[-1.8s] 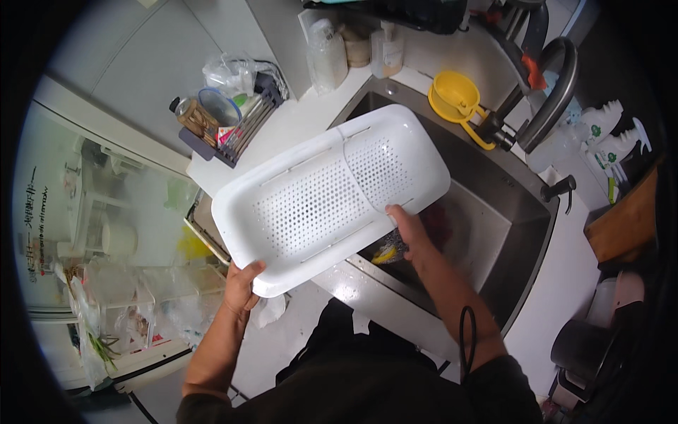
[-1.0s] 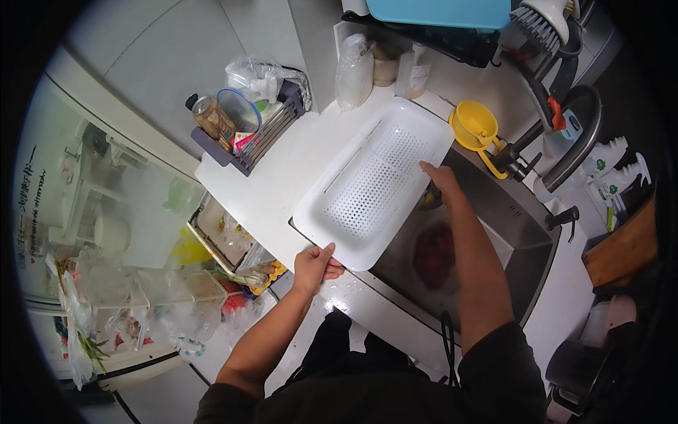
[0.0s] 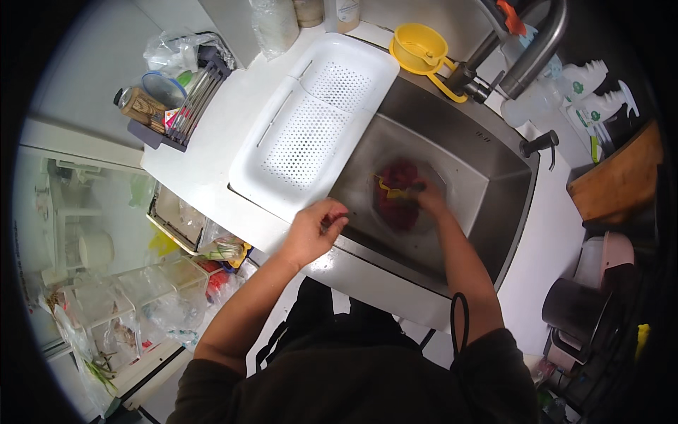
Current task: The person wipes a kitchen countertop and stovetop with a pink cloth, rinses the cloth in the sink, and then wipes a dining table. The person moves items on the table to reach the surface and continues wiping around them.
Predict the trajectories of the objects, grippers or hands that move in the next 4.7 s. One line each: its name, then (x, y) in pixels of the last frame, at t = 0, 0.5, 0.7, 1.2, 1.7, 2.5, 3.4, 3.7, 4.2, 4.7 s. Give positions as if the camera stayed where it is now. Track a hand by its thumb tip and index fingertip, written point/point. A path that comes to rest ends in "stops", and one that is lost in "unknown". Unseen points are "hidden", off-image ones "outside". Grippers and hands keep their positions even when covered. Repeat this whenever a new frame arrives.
yellow-edged sponge with steel scourer: (395, 191) (408, 200) (416, 204) (412, 193) (290, 150) stops
pink cloth: (398, 204) (398, 204) (398, 204) (398, 204) (395, 198) (413, 195) (412, 199) (389, 184) hidden hidden
left hand: (343, 221)/(341, 211) (408, 166)/(421, 175) (410, 168)/(422, 170) (405, 157)/(411, 165) (393, 183)/(391, 176) (394, 177)/(399, 185) (405, 183)/(404, 186) (398, 177)/(397, 186) (410, 178)/(412, 183) (400, 172)/(405, 177)
right hand: (410, 190)/(411, 179) (417, 178)/(414, 171) (418, 175)/(427, 162) (430, 182)/(417, 173) (396, 208)/(400, 192) (420, 176)/(414, 184) (412, 180)/(410, 187) (397, 203)/(398, 205) (411, 180)/(408, 182) (407, 191)/(407, 191)

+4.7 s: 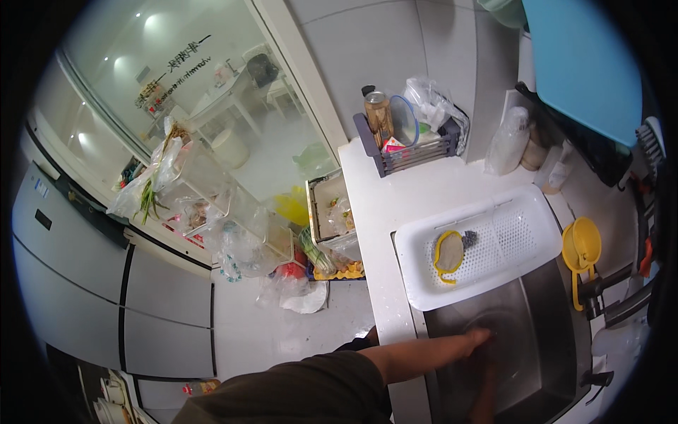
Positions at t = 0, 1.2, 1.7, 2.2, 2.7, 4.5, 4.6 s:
pink cloth: hidden (469, 370) (493, 374) (469, 389) (477, 389) (348, 230) (339, 225)
left hand: (496, 330)/(494, 337) (496, 344)/(488, 360) (493, 386)/(495, 384) (474, 403)/(475, 394) (478, 368)/(487, 364) (373, 271)/(376, 242) (359, 259)/(361, 232)
right hand: (484, 349)/(483, 349) (461, 385)/(473, 377) (503, 375)/(515, 365) (486, 384)/(492, 373) (475, 376)/(476, 372) (472, 375)/(479, 369) (474, 374)/(482, 367)

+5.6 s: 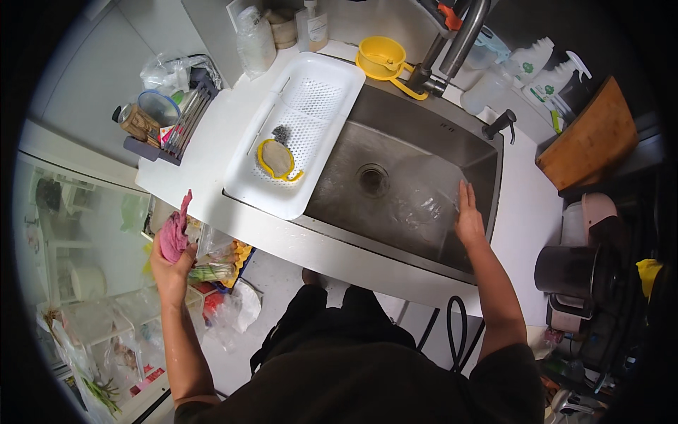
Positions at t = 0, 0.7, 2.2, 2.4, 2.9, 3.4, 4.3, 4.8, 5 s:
pink cloth: (174, 234) (145, 287) (239, 350) (227, 400) outside outside (73, 347) (66, 352) (64, 348)
clear glass bowl: (428, 197) (431, 176) hidden hidden hidden hidden hidden hidden hidden
left hand: (189, 246)/(177, 229) (156, 288)/(151, 272) (260, 360)/(240, 348) (236, 407)/(231, 398) outside outside (85, 362)/(84, 359) (63, 352)/(63, 345) (59, 347)/(59, 341)
right hand: (465, 212)/(463, 181) (442, 206)/(439, 204) (260, 320)/(256, 314) (228, 400)/(234, 399) outside outside (56, 328)/(58, 330) (59, 340)/(60, 338) (63, 343)/(64, 342)

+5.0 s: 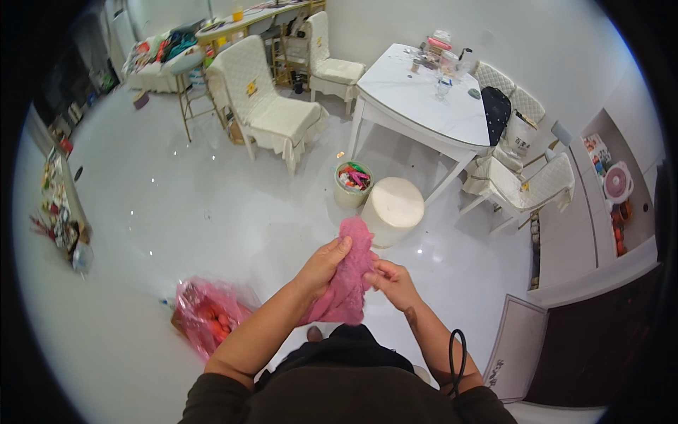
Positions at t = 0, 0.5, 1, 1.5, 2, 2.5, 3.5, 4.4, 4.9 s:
pink cloth: (347, 273) (354, 148) (347, 75) (385, 64) (398, 86) (389, 77) (412, 52) (411, 64) (412, 67)
small clear cup: hidden (412, 53) (412, 53) (412, 53) (412, 53) (412, 53) (397, 44) (385, 41) (386, 42)
left hand: (347, 236)/(367, 241) (328, 151)/(331, 145) (321, 64)/(330, 66) (384, 55)/(387, 58) (357, 62)/(357, 65) (398, 54)/(399, 51) (394, 48)/(399, 45) (382, 44)/(386, 42) (382, 44)/(387, 42)
right hand: (365, 282)/(360, 267) (374, 140)/(372, 147) (382, 75)/(376, 72) (396, 63)/(392, 67) (413, 86)/(410, 87) (399, 77)/(397, 79) (406, 52)/(411, 50) (408, 63)/(413, 65) (407, 63)/(414, 65)

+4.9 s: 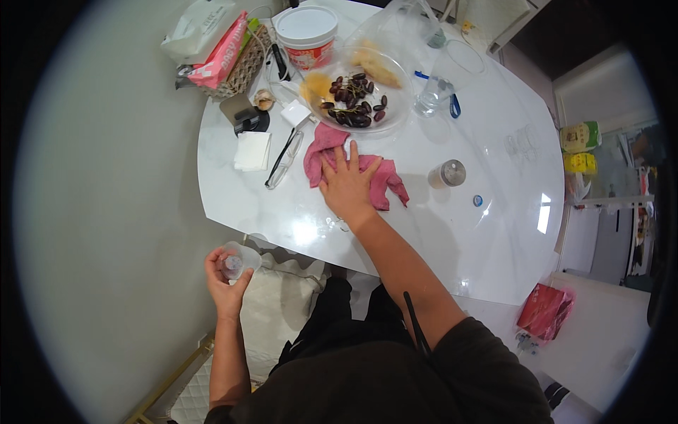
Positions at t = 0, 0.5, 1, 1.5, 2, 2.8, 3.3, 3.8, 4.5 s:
pink cloth: (350, 167) (408, 178) (356, 201) (403, 215) (488, 219) (449, 188) (436, 177) (387, 219) (493, 235)
small clear cup: (238, 261) (261, 250) (278, 204) (302, 181) (320, 171) stops
toothpick jar with metal lid: (448, 174) (448, 174) (448, 174) (448, 174) (448, 174) (360, 171) (292, 223) (272, 224) (381, 222)
blue bottle cap: (478, 199) (478, 199) (478, 199) (478, 199) (504, 204) (544, 219) stops
left hand: (250, 271)/(221, 249) (272, 264)/(244, 234) (291, 214)/(261, 189) (316, 194)/(289, 166) (341, 186)/(306, 149) (366, 176)/(352, 147) (297, 228)/(282, 202) (272, 226)/(260, 204) (382, 225)/(379, 201)
right hand: (324, 181)/(326, 157) (387, 184)/(403, 162) (321, 218)/(326, 195) (385, 241)/(385, 218) (483, 241)/(491, 222) (445, 208)/(448, 192) (427, 186)/(428, 165) (372, 232)/(372, 221) (490, 253)/(495, 236)

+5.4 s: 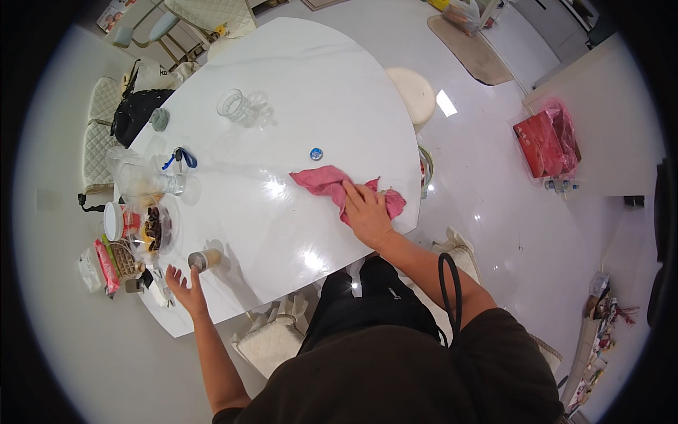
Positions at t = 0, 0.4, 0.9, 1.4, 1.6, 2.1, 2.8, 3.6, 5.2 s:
pink cloth: (345, 192) (285, 178) (325, 154) (380, 156) (387, 155) (380, 119) (353, 204) (440, 128) (345, 226)
blue bottle cap: (316, 154) (316, 154) (347, 139) (397, 117) (397, 117) hidden hidden hidden hidden
left hand: (192, 271)/(170, 266) (182, 295)/(167, 285) (173, 282)/(172, 276) (192, 265)/(195, 262) (203, 267)/(206, 265) (216, 293)/(219, 290) (250, 294)/(253, 290) (250, 293)/(253, 289) (254, 316)/(254, 312)
right hand: (354, 213)/(347, 193) (269, 195)/(263, 175) (311, 162)/(311, 143) (367, 163)/(373, 141) (368, 162)/(373, 140) (388, 130)/(384, 122) (339, 227)/(327, 199) (438, 129)/(437, 111) (354, 243)/(331, 249)

